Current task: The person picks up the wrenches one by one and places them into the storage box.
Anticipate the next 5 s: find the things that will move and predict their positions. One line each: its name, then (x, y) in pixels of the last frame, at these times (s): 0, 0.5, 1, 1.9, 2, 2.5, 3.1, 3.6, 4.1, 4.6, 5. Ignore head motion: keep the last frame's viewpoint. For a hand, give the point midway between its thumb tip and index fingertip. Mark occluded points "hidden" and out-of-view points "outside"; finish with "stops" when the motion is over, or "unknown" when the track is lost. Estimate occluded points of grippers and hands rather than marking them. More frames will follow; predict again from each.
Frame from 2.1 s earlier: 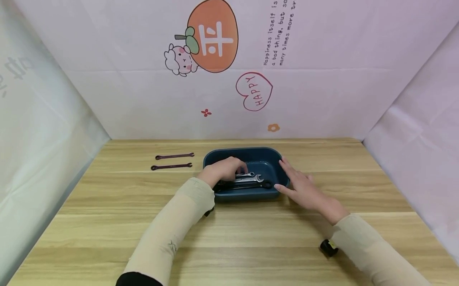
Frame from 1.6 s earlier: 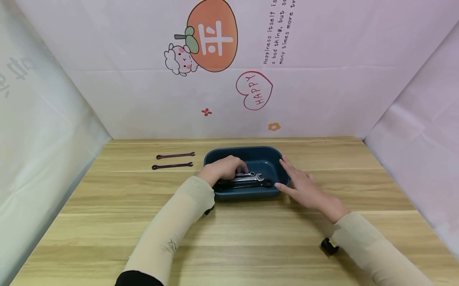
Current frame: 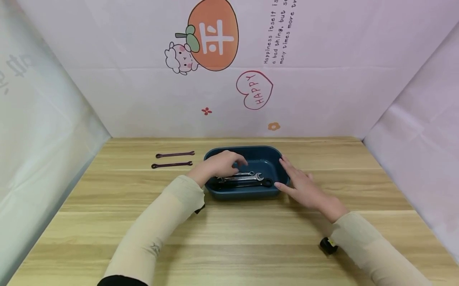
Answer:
left hand: (248, 168) (241, 163) (228, 161) (197, 154) (193, 154) (186, 156) (181, 162) stops

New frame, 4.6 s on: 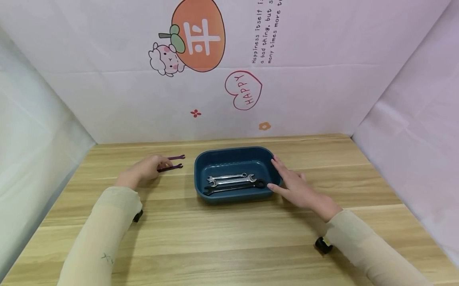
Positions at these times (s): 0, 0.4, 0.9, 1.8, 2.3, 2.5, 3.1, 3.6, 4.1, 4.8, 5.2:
larger dark purple wrench: (163, 169) (163, 169) (161, 170) (162, 169) (161, 167) (161, 165) (160, 163) (163, 162) (170, 160) (183, 159) (193, 158)
left hand: (167, 169) (168, 168) (167, 169) (168, 168) (168, 166) (168, 164) (167, 163) (171, 162) (178, 160) (192, 159) (201, 158)

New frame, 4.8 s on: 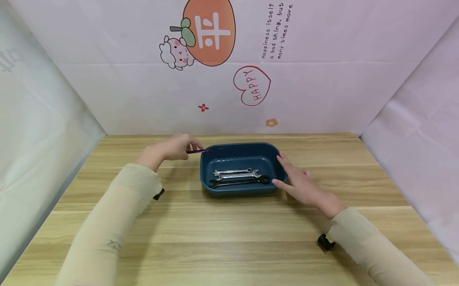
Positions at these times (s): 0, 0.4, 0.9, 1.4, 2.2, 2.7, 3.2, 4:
larger dark purple wrench: (192, 151) (202, 151) (212, 152) (220, 152) (231, 153) (237, 156) (239, 158) (238, 162)
left hand: (199, 153) (207, 153) (217, 154) (225, 153) (237, 155) (243, 157) (244, 159) (244, 162)

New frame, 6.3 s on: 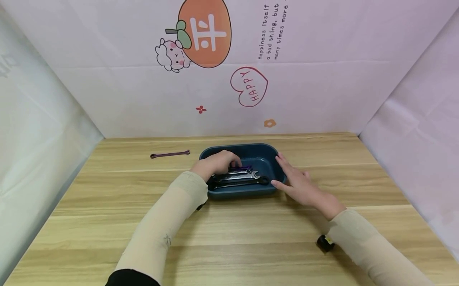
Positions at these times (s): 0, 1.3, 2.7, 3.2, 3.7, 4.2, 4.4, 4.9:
left hand: (237, 168) (242, 164) (226, 147) (211, 145) (196, 146) (187, 148) stops

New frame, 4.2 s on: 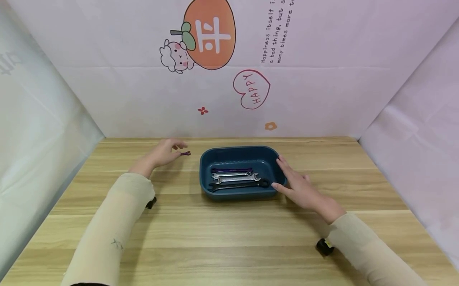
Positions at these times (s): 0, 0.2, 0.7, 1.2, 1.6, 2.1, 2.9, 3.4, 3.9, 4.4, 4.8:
left hand: (188, 149) (185, 149) (186, 150) (186, 154) (183, 154) (181, 155) (178, 157) (178, 157) (181, 156) stops

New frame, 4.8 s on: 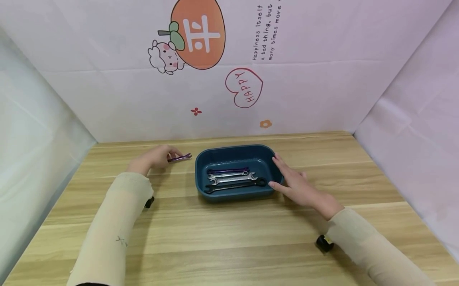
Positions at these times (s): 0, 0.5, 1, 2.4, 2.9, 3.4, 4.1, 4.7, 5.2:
smaller purple wrench: (173, 159) (173, 156) (174, 154) (195, 149) (203, 150) (212, 153) (224, 156) (229, 160) (231, 162)
left hand: (177, 160) (178, 157) (179, 156) (201, 152) (211, 153) (216, 154) (228, 157) (234, 160) (236, 163)

